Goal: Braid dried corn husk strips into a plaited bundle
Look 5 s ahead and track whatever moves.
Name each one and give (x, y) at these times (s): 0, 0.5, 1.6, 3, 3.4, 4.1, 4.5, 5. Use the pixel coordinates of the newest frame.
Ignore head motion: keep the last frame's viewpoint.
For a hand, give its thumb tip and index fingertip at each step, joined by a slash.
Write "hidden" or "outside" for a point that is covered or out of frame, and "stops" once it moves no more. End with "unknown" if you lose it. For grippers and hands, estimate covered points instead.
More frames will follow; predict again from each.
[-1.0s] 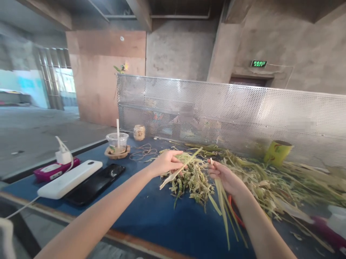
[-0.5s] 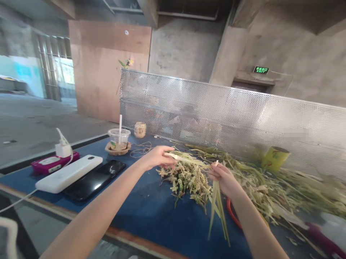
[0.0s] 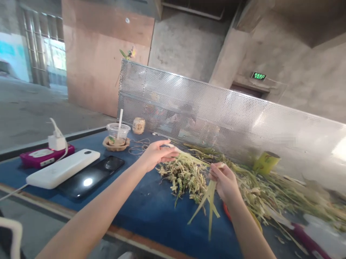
bunch of corn husk strips: (210, 194) (198, 195) (184, 184) (185, 169) (182, 164) (178, 162) (176, 156) (173, 157)
left hand: (175, 148)/(170, 140) (178, 159)/(159, 130) (181, 169)/(177, 136) (178, 166)/(174, 135) (176, 157)/(166, 129) (175, 160)/(162, 133) (174, 154)/(164, 127) (163, 147)/(151, 127)
right hand: (212, 166)/(214, 169) (198, 153)/(199, 160) (186, 163)/(189, 168) (183, 164)/(188, 167) (181, 158)/(187, 163) (181, 164)/(184, 169) (184, 158)/(191, 162) (208, 168)/(224, 184)

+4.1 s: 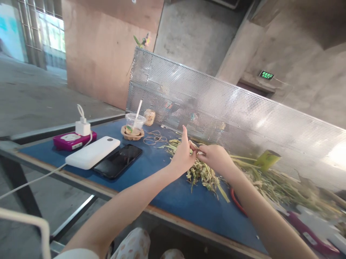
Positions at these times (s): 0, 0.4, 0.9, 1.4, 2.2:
bunch of corn husk strips: (199, 153) (198, 147) (192, 148) (190, 145) (190, 142)
pale green corn husk strip: hidden hidden hidden (228, 172) (224, 179)
left hand: (196, 150)/(184, 125) (195, 144)/(188, 119) (182, 138)/(171, 118) (186, 139)/(180, 129) (189, 132)/(189, 130)
right hand: (201, 154)/(204, 159) (205, 148)/(214, 152) (234, 158)/(247, 171) (231, 148)/(243, 158) (225, 159)/(231, 171)

